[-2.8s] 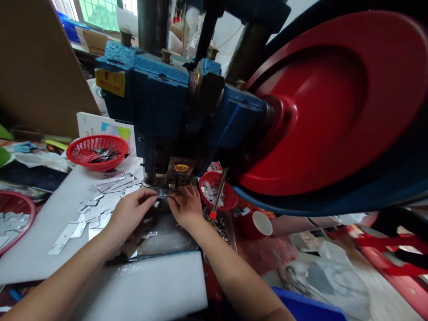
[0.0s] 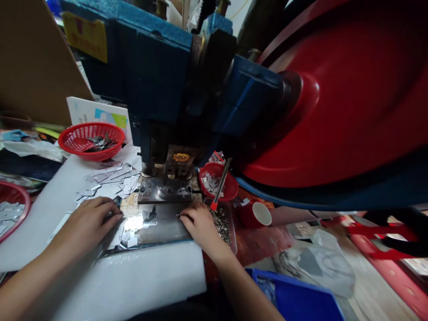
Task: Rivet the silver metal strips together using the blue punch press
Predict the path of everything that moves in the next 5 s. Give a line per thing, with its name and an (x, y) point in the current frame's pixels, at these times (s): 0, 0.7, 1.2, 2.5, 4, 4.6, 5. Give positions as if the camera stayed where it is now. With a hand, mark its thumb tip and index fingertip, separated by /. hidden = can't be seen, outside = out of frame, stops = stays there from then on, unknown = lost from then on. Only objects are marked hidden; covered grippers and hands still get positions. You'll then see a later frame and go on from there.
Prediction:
silver metal strip: (115, 206) (140, 208) (150, 206) (153, 219) (158, 226) (169, 187) (170, 180)
silver metal strip: hidden hidden (143, 212) (138, 226) (161, 243) stops
left hand: (122, 214)/(119, 215) (136, 204)/(134, 194) (143, 207)/(139, 195) (127, 204)/(140, 200) (151, 225)/(152, 218) (164, 188)/(166, 185) (166, 179)/(169, 175)
right hand: (183, 214)/(180, 215) (172, 180)/(170, 178) (162, 201)/(156, 202) (160, 230)/(157, 219) (166, 214)/(162, 234) (175, 191)/(172, 189) (176, 181)/(174, 176)

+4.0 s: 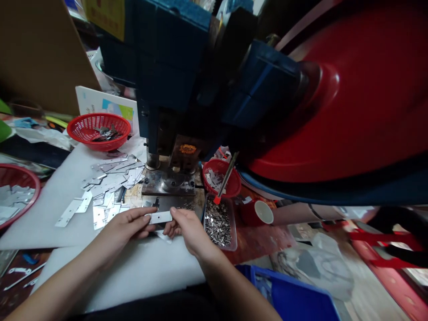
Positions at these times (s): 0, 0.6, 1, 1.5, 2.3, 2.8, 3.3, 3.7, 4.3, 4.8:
silver metal strip: (160, 217) (173, 180) (174, 173) (175, 174) (171, 175) stops
small dark metal bracket: hidden hidden hidden hidden (156, 211) (158, 206) (162, 191) (165, 179) stops
left hand: (155, 215)/(156, 209) (168, 180)/(170, 178) (170, 172)/(173, 169) (167, 170)/(168, 166) (155, 212)/(152, 214) (158, 205)/(155, 208) unknown
right hand: (170, 205)/(165, 225) (179, 184)/(176, 181) (180, 175)/(178, 169) (184, 176)/(182, 170) (194, 195)/(190, 193) (195, 194)/(192, 192) (191, 185)/(187, 185) (176, 175)/(173, 174) stops

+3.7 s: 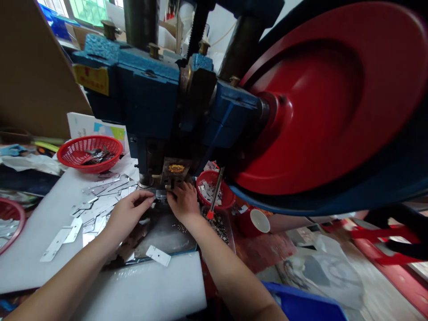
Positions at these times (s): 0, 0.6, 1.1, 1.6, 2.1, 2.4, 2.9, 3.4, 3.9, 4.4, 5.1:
left hand: (153, 197)/(152, 195) (153, 192)/(153, 191) (152, 193)/(151, 192) (152, 194)/(151, 193) (156, 201)/(158, 200) (155, 201)/(158, 200) (152, 196)/(153, 194) (158, 189)/(159, 188) (160, 189)/(162, 188) stops
right hand: (169, 192)/(166, 191) (168, 195)/(165, 190) (169, 192)/(166, 188) (170, 192)/(166, 188) (172, 194)/(166, 189) (173, 204)/(169, 201) (165, 196)/(163, 193) (169, 203)/(167, 192) (166, 200)/(165, 192) stops

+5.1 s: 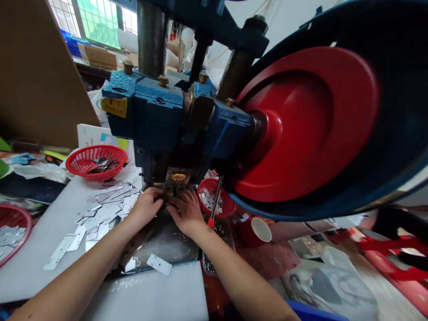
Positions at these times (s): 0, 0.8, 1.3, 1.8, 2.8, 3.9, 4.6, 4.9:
silver metal strip: (159, 264) (159, 264) (159, 264) (160, 264) (154, 240) (170, 199) stops
left hand: (163, 197)/(165, 193) (129, 223)/(130, 220) (125, 232)/(126, 228) (151, 260)/(157, 255) (149, 236)/(153, 231) (165, 198)/(166, 195) (138, 229)/(140, 225) (143, 239)/(143, 235)
right hand: (170, 207)/(168, 201) (210, 220)/(203, 219) (176, 200)/(176, 195) (206, 213)/(205, 207) (176, 235)/(175, 236) (176, 197)/(174, 194) (185, 211)/(181, 209) (191, 216)/(186, 214)

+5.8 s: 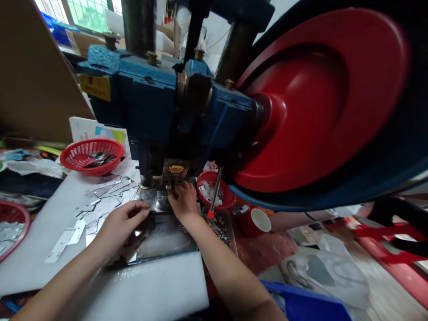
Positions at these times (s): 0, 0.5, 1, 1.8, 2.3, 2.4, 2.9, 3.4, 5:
small dark metal bracket: (153, 211) (164, 194) hidden hidden hidden hidden hidden hidden hidden
left hand: (149, 209)/(148, 207) (159, 191)/(160, 191) (161, 191)/(163, 189) (161, 191)/(165, 186) (162, 192)/(167, 187) (163, 192)/(168, 187) (162, 192)/(168, 188) (163, 190)/(168, 185) (123, 242)/(120, 227)
right hand: (171, 191)/(169, 190) (173, 195)/(167, 192) (169, 201)/(166, 195) (169, 201)/(167, 196) (169, 200)/(168, 196) (169, 200)/(168, 196) (169, 200)/(168, 197) (173, 196)/(170, 194) (176, 190)/(176, 191)

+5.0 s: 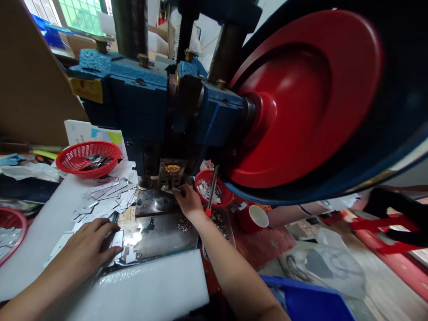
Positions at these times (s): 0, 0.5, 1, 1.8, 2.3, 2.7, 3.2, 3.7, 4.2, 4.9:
silver metal strip: (116, 243) (136, 238) (146, 231) (151, 215) (157, 221) (163, 208) (165, 192) stops
left hand: (122, 243)/(119, 229) (135, 225)/(133, 221) (143, 223)/(142, 216) (142, 218)/(141, 211) (151, 213)/(152, 213) (159, 210)/(159, 204) (162, 190)/(166, 186) (143, 220)/(145, 218) (147, 229)/(147, 230) (148, 233)/(148, 229)
right hand: (174, 190)/(174, 190) (189, 218)/(184, 220) (180, 213)/(177, 216) (163, 209)/(158, 204) (158, 222)/(162, 225) (169, 208)/(169, 202) (171, 192)/(169, 186) (186, 204)/(182, 203) (189, 209)/(184, 206) (185, 210)/(182, 208)

